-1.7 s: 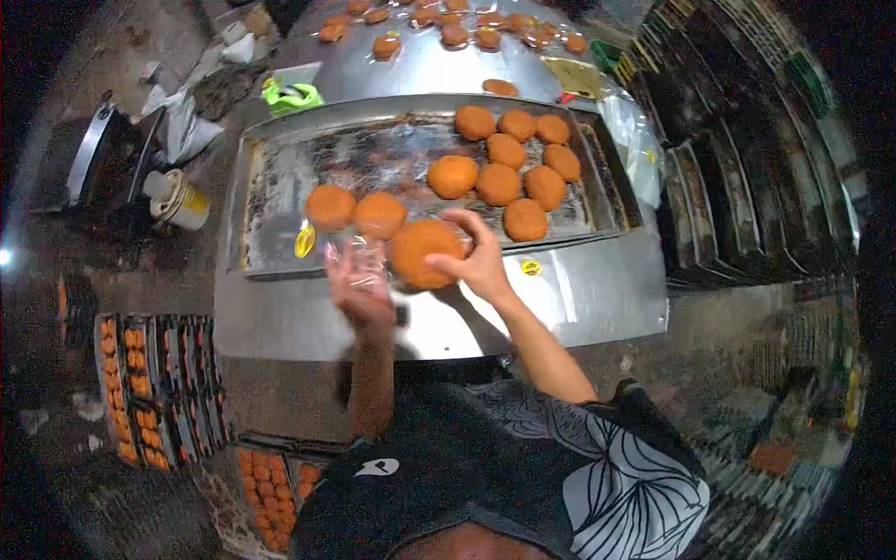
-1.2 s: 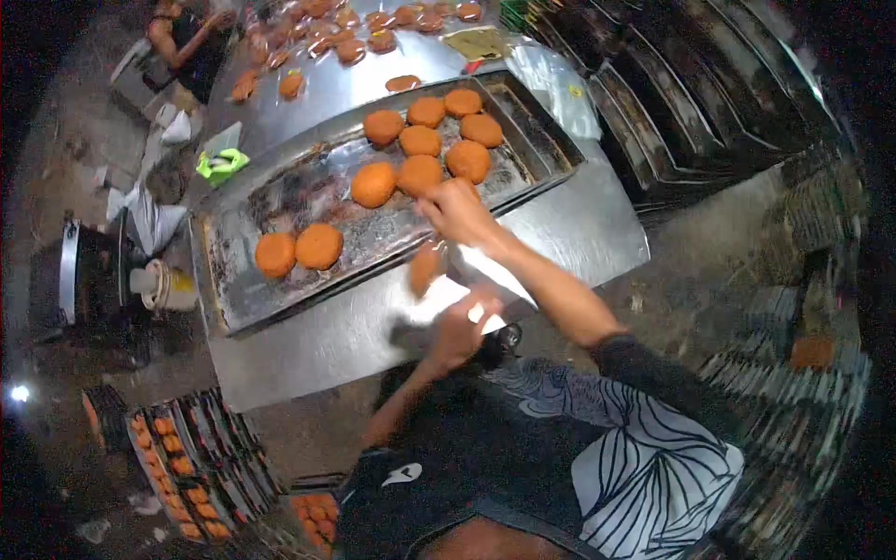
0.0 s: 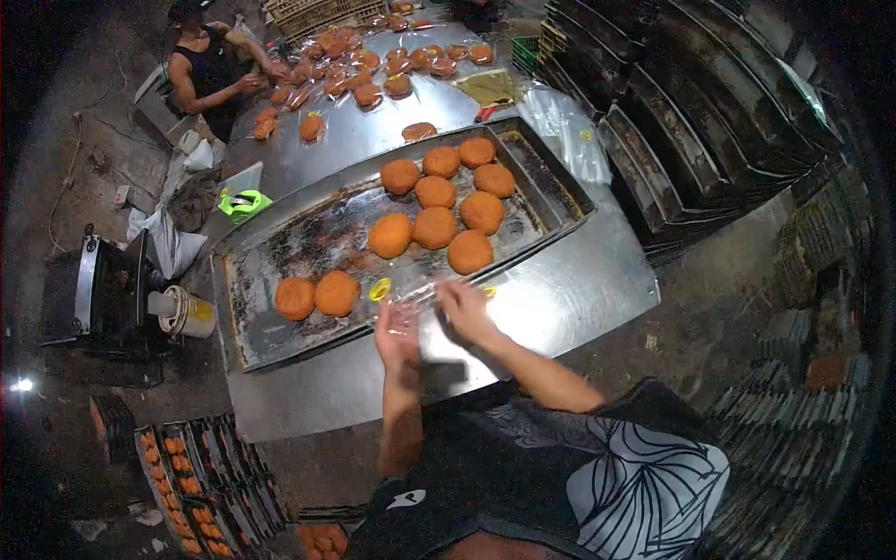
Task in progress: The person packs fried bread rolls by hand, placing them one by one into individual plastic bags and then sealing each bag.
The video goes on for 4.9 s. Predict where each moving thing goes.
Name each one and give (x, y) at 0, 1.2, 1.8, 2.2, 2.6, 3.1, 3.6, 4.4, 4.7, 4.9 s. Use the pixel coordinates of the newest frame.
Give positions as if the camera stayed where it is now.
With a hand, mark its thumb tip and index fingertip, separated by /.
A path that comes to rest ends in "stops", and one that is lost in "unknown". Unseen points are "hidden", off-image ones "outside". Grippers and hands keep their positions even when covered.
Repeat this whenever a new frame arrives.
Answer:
round fried bread roll: (470, 252) (451, 109) hidden hidden hidden hidden hidden hidden hidden hidden
round fried bread roll: (482, 211) (482, 211) (482, 211) (482, 211) (451, 219) (434, 273) (435, 295) (463, 318) (476, 350) (447, 146)
clear plastic bag with yellow label: (403, 298) (464, 105) hidden hidden hidden hidden hidden hidden hidden hidden
clear plastic bag with yellow label: hidden (496, 319) (496, 311) (377, 307) (318, 320) (397, 265) (431, 293) (470, 320) (480, 348) (443, 147)
left hand: (380, 305)/(389, 294) (527, 348)/(521, 337) (539, 321)/(536, 323) (387, 305)/(380, 296) (302, 328)/(292, 319) (430, 290)/(426, 260) (464, 321)/(476, 311) (496, 323)/(491, 287) (533, 350)/(499, 319) (525, 354)/(515, 333)
right hand: (438, 304)/(445, 276) (458, 207)/(461, 176) (538, 325)/(530, 323) (447, 258)/(454, 250) (435, 244)/(440, 215) (445, 305)/(485, 238) (474, 298)/(484, 260) (529, 329)/(530, 311) (530, 307)/(527, 293) (505, 194)/(503, 167)

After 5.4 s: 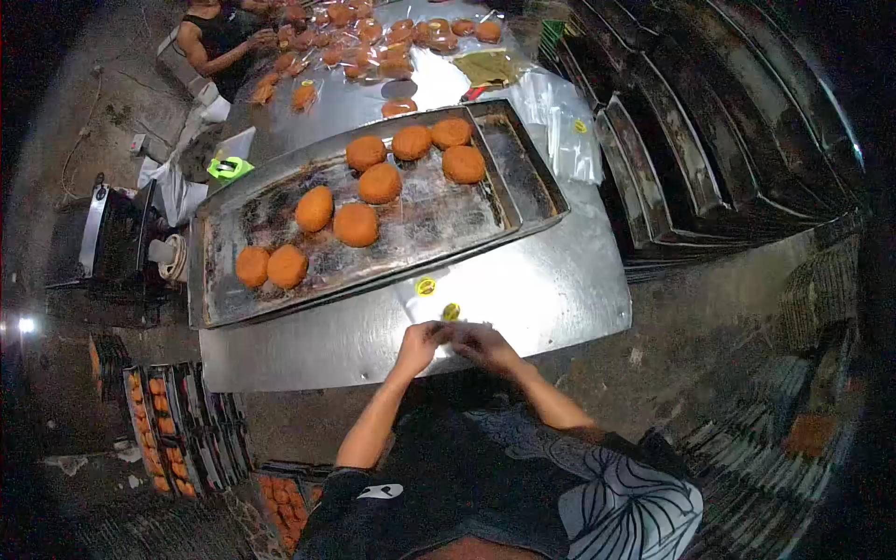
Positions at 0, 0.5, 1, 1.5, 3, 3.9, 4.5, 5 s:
round fried bread roll: (356, 224) (356, 224) (288, 258) (312, 275) hidden hidden hidden hidden
round fried bread roll: (451, 133) (451, 133) (451, 133) (451, 133) (451, 133) (445, 131) (299, 244) (349, 277)
clear plastic bag with yellow label: (449, 322) (371, 246) (242, 298) (319, 273) hidden hidden hidden hidden
clear plastic bag with yellow label: hidden hidden hidden hidden (448, 308) (258, 270) (254, 242) (320, 259)
left hand: (452, 335)/(451, 330) (374, 294)/(374, 281) (221, 303)/(227, 295) (320, 295)/(339, 279) (487, 322)/(489, 319) (253, 272)/(254, 265) (259, 257)/(264, 238) (307, 267)/(337, 252)
right hand: (456, 347)/(456, 339) (411, 260)/(384, 251) (294, 272)/(293, 230) (331, 298)/(355, 252) (494, 338)/(500, 334) (424, 147)/(431, 130) (308, 271)/(296, 216) (344, 303)/(387, 239)

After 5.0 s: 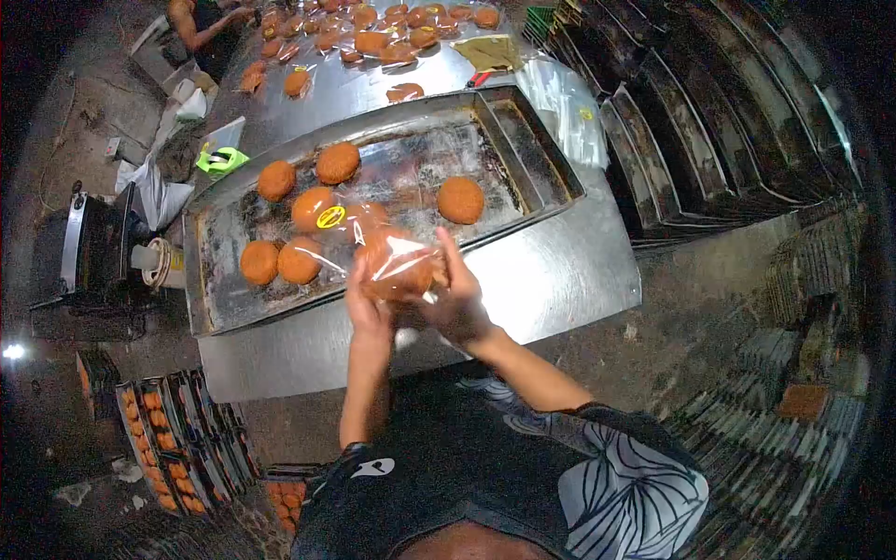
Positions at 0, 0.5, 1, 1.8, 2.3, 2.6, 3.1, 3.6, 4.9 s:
round fried bread roll: (396, 266) outside hidden hidden hidden hidden hidden hidden hidden
round fried bread roll: (461, 200) (461, 200) (461, 200) (461, 200) (303, 276) (338, 272) (411, 2) hidden hidden
round fried bread roll: (367, 221) (367, 221) (367, 221) (367, 221) (367, 221) (367, 221) (367, 221) (367, 221) (339, 290)
clear plastic bag with yellow label: (371, 248) outside hidden hidden hidden hidden hidden hidden hidden
clear plastic bag with yellow label: hidden (452, 298) (475, 301) (362, 268) (293, 263) (332, 255) (410, 3) hidden hidden
clear plastic bag with yellow label: hidden hidden hidden hidden hidden hidden (458, 297) (456, 291) (310, 256)
left hand: (357, 258)/(384, 240) (481, 327)/(476, 304) (481, 313)/(480, 307) (352, 277)/(361, 264) (267, 279)/(275, 260) (329, 270)/(351, 248) (469, 326)/(468, 311) (474, 312)/(474, 311) (285, 297)/(308, 268)
right hand: (403, 294)/(448, 225) (372, 169)/(373, 138) (494, 353)/(488, 339) (398, 273)/(391, 259) (330, 301)/(306, 250) (347, 300)/(382, 226) (448, 270)/(448, 239) (468, 330)/(473, 326) (329, 318)/(330, 264)

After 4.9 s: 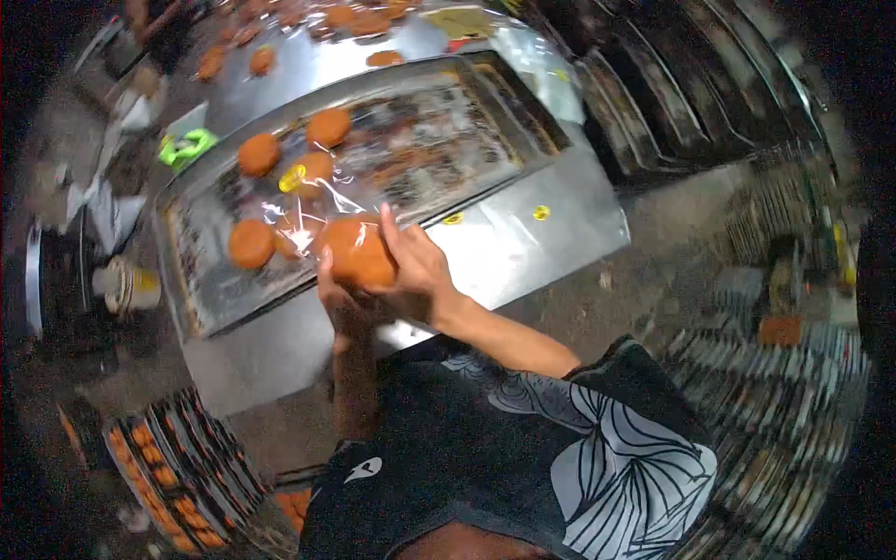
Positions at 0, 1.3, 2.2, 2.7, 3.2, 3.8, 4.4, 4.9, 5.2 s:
round fried bread roll: (295, 235) (295, 235) (316, 261) (410, 58) hidden hidden hidden hidden hidden
oval fried bread roll: (311, 174) (311, 174) (311, 174) (311, 174) (311, 174) (311, 174) (312, 176) (310, 289) (366, 221)
clear plastic bag with yellow label: hidden (513, 233) (260, 245) (426, 50) hidden hidden hidden hidden hidden
clear plastic bag with yellow label: hidden hidden hidden hidden (451, 277) (466, 259) (267, 310) (267, 260) (377, 227)
left hand: (321, 255)/(339, 222) (535, 246)/(525, 240) (266, 264)/(265, 240) (497, 280)/(486, 268) (486, 269)/(479, 263) (495, 265)/(493, 258) (214, 338)/(211, 322) (258, 286)/(267, 254) (410, 272)/(416, 265)
right hand: (372, 273)/(384, 203) (531, 218)/(510, 211) (303, 276)/(290, 212) (408, 93)/(406, 79) (511, 293)/(504, 288) (488, 262)/(479, 266) (311, 186)/(288, 165) (294, 296)/(290, 256) (408, 197)/(407, 181)

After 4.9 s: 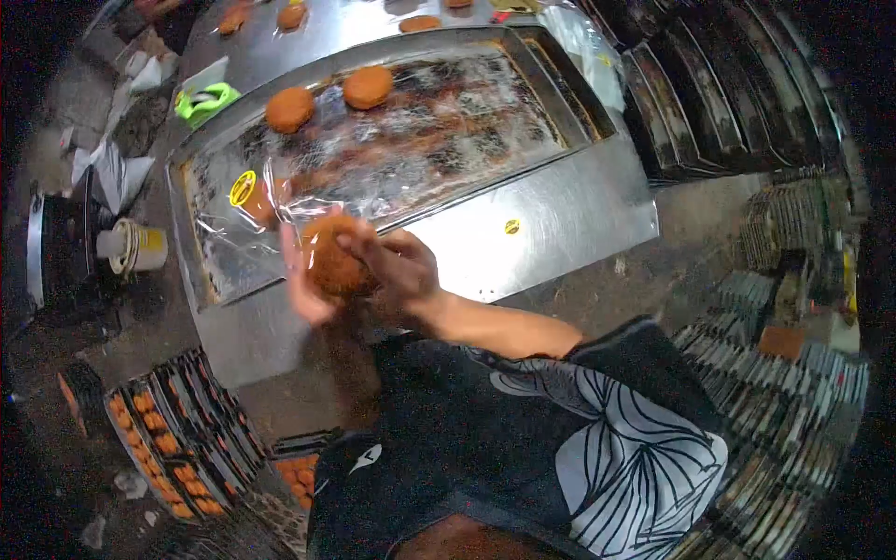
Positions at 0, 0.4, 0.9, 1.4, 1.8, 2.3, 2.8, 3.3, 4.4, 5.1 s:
oval fried bread roll: (340, 255) (402, 187) (373, 96) (351, 29) stops
round fried bread roll: (290, 109) (290, 109) (290, 109) (290, 109) (290, 109) (290, 109) (290, 109) (286, 109) (489, 17) hidden
clear plastic bag with yellow label: (287, 221) (406, 192) (379, 110) (351, 29) stops
clear plastic bag with yellow label: hidden hidden hidden hidden (530, 232) (533, 232) (409, 239) (210, 281) (514, 30) hidden
stack of clear plastic bags: (522, 253) (527, 253) (533, 253) (524, 228) (505, 227) stops
left hand: (297, 254)/(306, 217) (465, 247)/(470, 239) (511, 254)/(498, 233) (517, 253)/(504, 234) (532, 257)/(530, 249) (562, 260)/(560, 258) (460, 214)/(454, 211) (216, 289)/(207, 276) (531, 265)/(523, 251) (557, 243)/(550, 241)
right hand: (339, 267)/(338, 222) (477, 169)/(476, 151) (554, 238)/(563, 235) (551, 223)/(551, 213) (577, 266)/(577, 250) (566, 263)/(565, 266) (465, 216)/(447, 205) (267, 143)/(273, 108) (496, 59)/(501, 34) (559, 239)/(551, 240)

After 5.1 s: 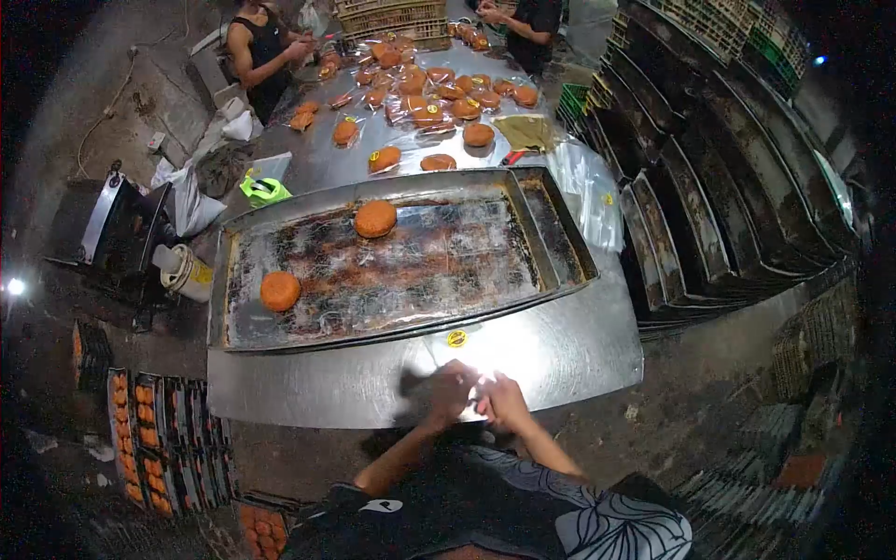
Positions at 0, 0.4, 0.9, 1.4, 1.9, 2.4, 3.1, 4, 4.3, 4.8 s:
round fried bread roll: (374, 218) (374, 218) (362, 262) (355, 313) (398, 334) hidden hidden hidden hidden hidden
round fried bread roll: (280, 291) (280, 291) (280, 291) (280, 291) (280, 291) (280, 291) (280, 291) (276, 334) (348, 287) hidden
clear plastic bag with yellow label: (463, 364) (313, 305) (226, 334) (313, 301) (402, 336) hidden hidden hidden hidden hidden
clear plastic bag with yellow label: hidden hidden hidden hidden hidden (456, 372) (351, 293) (226, 329) (319, 307) hidden
left hand: (482, 380)/(479, 378) (313, 339)/(311, 329) (222, 335)/(227, 325) (327, 306)/(328, 284) (414, 350)/(422, 339) (459, 382)/(460, 377) (364, 339)/(360, 327) (236, 347)/(256, 326) (343, 391)/(349, 368) (264, 547)/(265, 532)
right hand: (488, 376)/(485, 377) (369, 304)/(337, 294) (348, 278)/(344, 246) (350, 331)/(357, 277) (434, 341)/(443, 322) (474, 399)/(467, 391) (383, 304)/(359, 298) (257, 353)/(245, 298) (345, 297)/(343, 290) (261, 500)/(253, 486)

